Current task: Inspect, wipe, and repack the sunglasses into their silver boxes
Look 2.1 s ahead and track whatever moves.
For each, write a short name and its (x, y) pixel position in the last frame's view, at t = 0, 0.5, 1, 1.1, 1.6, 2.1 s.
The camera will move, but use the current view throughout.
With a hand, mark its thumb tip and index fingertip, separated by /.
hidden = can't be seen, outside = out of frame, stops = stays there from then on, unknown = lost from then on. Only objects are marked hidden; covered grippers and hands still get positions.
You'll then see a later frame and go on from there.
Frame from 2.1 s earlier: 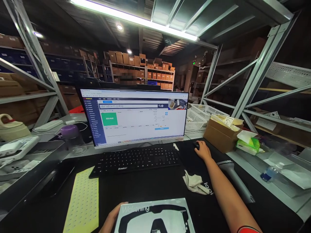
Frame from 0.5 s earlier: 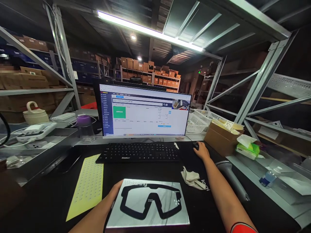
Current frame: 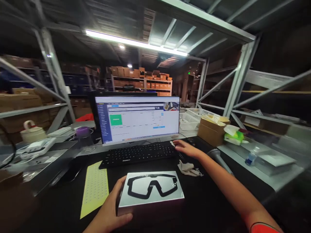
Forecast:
silver and red sunglasses box: (151, 191) (160, 206) (176, 232) (184, 217) (167, 162) (130, 169)

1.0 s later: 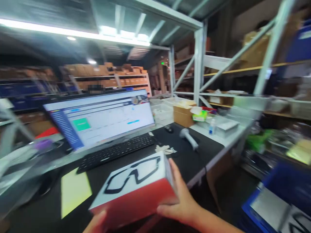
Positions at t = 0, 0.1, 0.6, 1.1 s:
silver and red sunglasses box: (135, 191) (148, 182) (138, 149) (91, 161)
right hand: (162, 214)/(172, 157) (161, 187)/(170, 151) (139, 154)/(141, 130) (87, 181)/(75, 175)

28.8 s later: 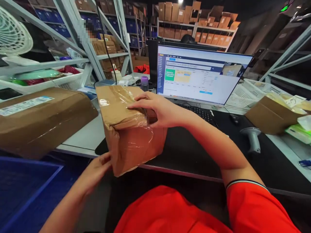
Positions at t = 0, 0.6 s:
taped brown cardboard box: (132, 128) (141, 123)
left hand: (118, 153)/(121, 154) (143, 131)/(140, 118)
right hand: (147, 127)/(127, 108) (210, 118)/(212, 116)

